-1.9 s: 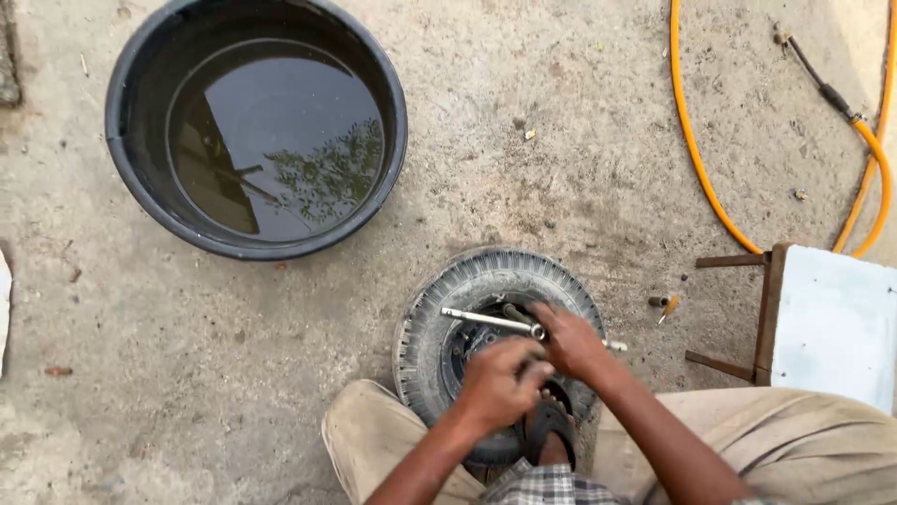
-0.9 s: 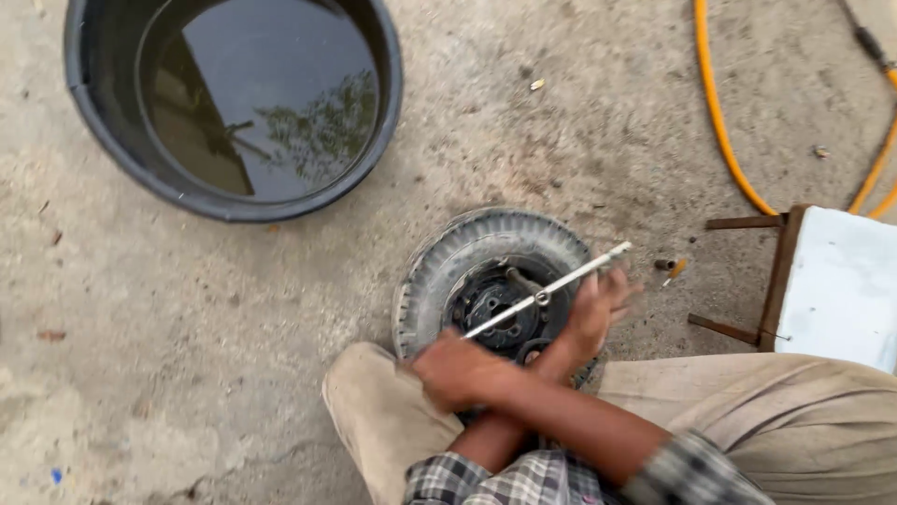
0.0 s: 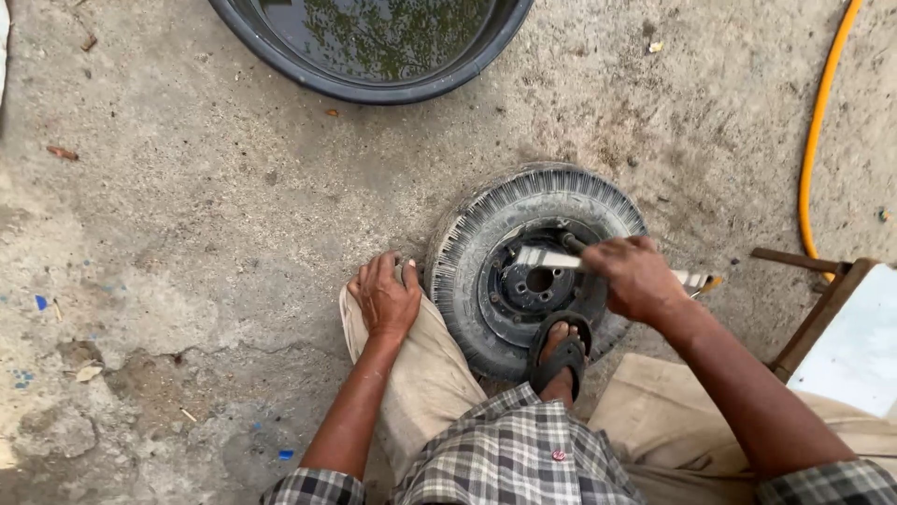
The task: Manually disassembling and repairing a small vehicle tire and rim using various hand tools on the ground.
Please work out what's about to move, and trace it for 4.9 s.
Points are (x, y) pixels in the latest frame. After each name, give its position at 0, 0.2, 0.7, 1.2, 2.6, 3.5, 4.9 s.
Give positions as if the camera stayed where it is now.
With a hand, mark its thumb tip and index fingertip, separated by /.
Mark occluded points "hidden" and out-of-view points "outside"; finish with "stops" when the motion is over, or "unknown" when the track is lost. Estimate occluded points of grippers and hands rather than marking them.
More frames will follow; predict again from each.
metal T-handle socket wrench: (600, 267) (601, 267) (601, 260) (598, 274) (568, 262) (554, 255) (585, 276)
left hand: (409, 265)/(399, 254) (410, 263)/(400, 257) (412, 264)/(405, 264) (411, 263)/(406, 267) (416, 262)/(410, 266) (552, 228)/(526, 194) (402, 264)/(403, 266)
right hand: (612, 269)/(591, 259) (612, 268)/(591, 253) (594, 268)/(594, 248) (601, 284)/(594, 238) (560, 264)/(562, 246) (569, 275)/(567, 318) (574, 264)/(556, 273)

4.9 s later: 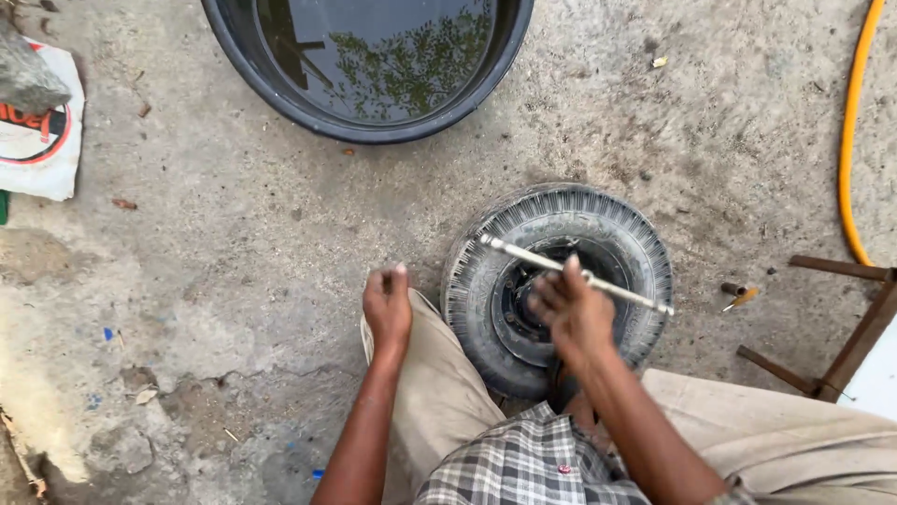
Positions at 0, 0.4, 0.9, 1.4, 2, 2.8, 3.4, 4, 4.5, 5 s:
metal T-handle socket wrench: (580, 276) (561, 289) (557, 289) (566, 277) (564, 271) (565, 274) (567, 274) (572, 272) (576, 266) (585, 259)
left hand: (409, 270)/(411, 272) (435, 242)/(436, 252) (439, 239)/(439, 253) stops
right hand: (568, 265)/(552, 275) (571, 292)/(542, 263) (570, 303)/(596, 290) (553, 273)/(578, 261) (566, 292)/(583, 249) (573, 296)/(570, 262) (566, 289)/(561, 269) (553, 277)/(582, 249) (573, 280)/(567, 250) (574, 274)/(560, 279)

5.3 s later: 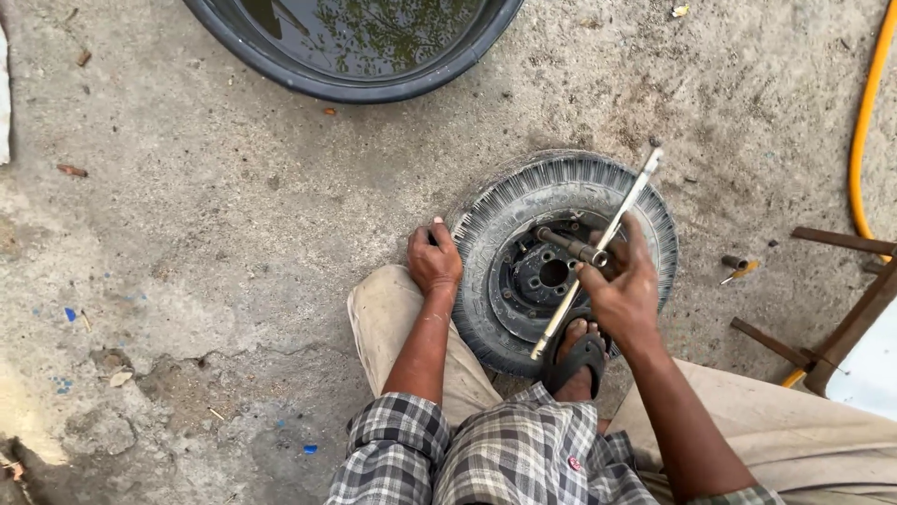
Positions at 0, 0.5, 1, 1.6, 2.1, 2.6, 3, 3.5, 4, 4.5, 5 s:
metal T-handle socket wrench: (594, 255) (578, 263) (604, 264) (574, 288) (563, 292) (553, 288) (545, 286) (662, 291) (698, 288) (743, 209) (689, 175)
left hand: (440, 221)/(440, 239) (440, 219)/(440, 235) (440, 217)/(442, 236) (442, 217)/(444, 234) (442, 215)/(444, 234) (440, 215)/(441, 230) (441, 208)/(439, 224) (436, 194)/(428, 208) (420, 185)/(419, 207) (473, 228)/(407, 207) (475, 228)/(408, 214)
right hand: (586, 270)/(627, 209) (585, 274)/(565, 268) (596, 272)/(588, 266) (557, 292)/(559, 285) (548, 288)/(552, 279) (560, 308)/(534, 276) (535, 302)/(536, 268) (651, 302)/(637, 282) (690, 302)/(695, 294) (745, 200)/(753, 192) (664, 198)/(662, 202)

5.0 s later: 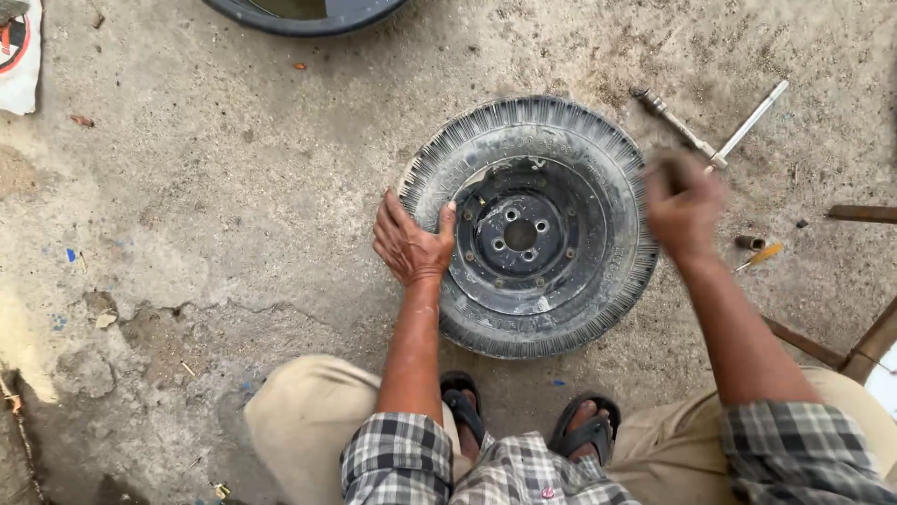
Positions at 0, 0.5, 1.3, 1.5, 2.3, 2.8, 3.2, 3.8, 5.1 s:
right hand: (651, 175)/(650, 180) (566, 258)/(573, 254) (480, 258)/(475, 251) (472, 262)/(474, 254) (463, 222)/(475, 221) stops

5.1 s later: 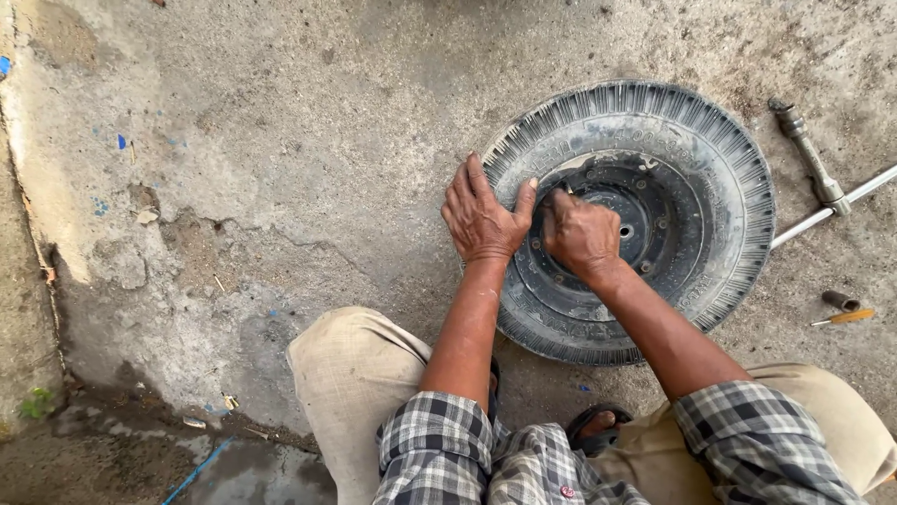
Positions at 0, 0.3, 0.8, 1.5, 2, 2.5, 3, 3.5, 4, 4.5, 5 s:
right hand: (546, 206)/(555, 210) (547, 209)/(554, 203) (550, 208)/(556, 213) (548, 214)/(560, 212) (551, 214)/(555, 202) (546, 211)/(555, 209) (605, 210)/(606, 205) (591, 170)/(597, 174) (592, 176)/(597, 175) (590, 174)/(598, 176) (594, 180)/(605, 177)

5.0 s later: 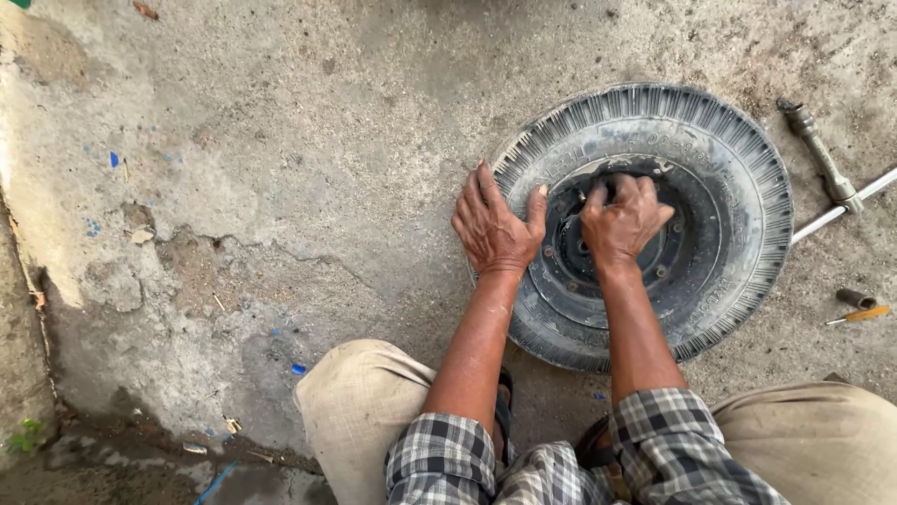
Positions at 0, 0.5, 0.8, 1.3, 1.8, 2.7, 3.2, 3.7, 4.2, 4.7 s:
left hand: (542, 191)/(482, 163) (542, 190)/(483, 162) (542, 190)/(483, 164) (543, 191)/(485, 163) (541, 191)/(483, 166) (542, 191)/(485, 165) (545, 188)/(485, 161) (546, 183)/(487, 155) (595, 149)/(553, 82) (591, 151)/(552, 85)
right hand: (602, 191)/(613, 187) (601, 190)/(614, 188) (605, 190)/(614, 190) (601, 191)/(616, 187) (602, 190)/(616, 191) (678, 199)/(682, 190) (671, 199)/(659, 183) (660, 201)/(663, 189) (659, 196)/(668, 191) (681, 229)/(693, 229)

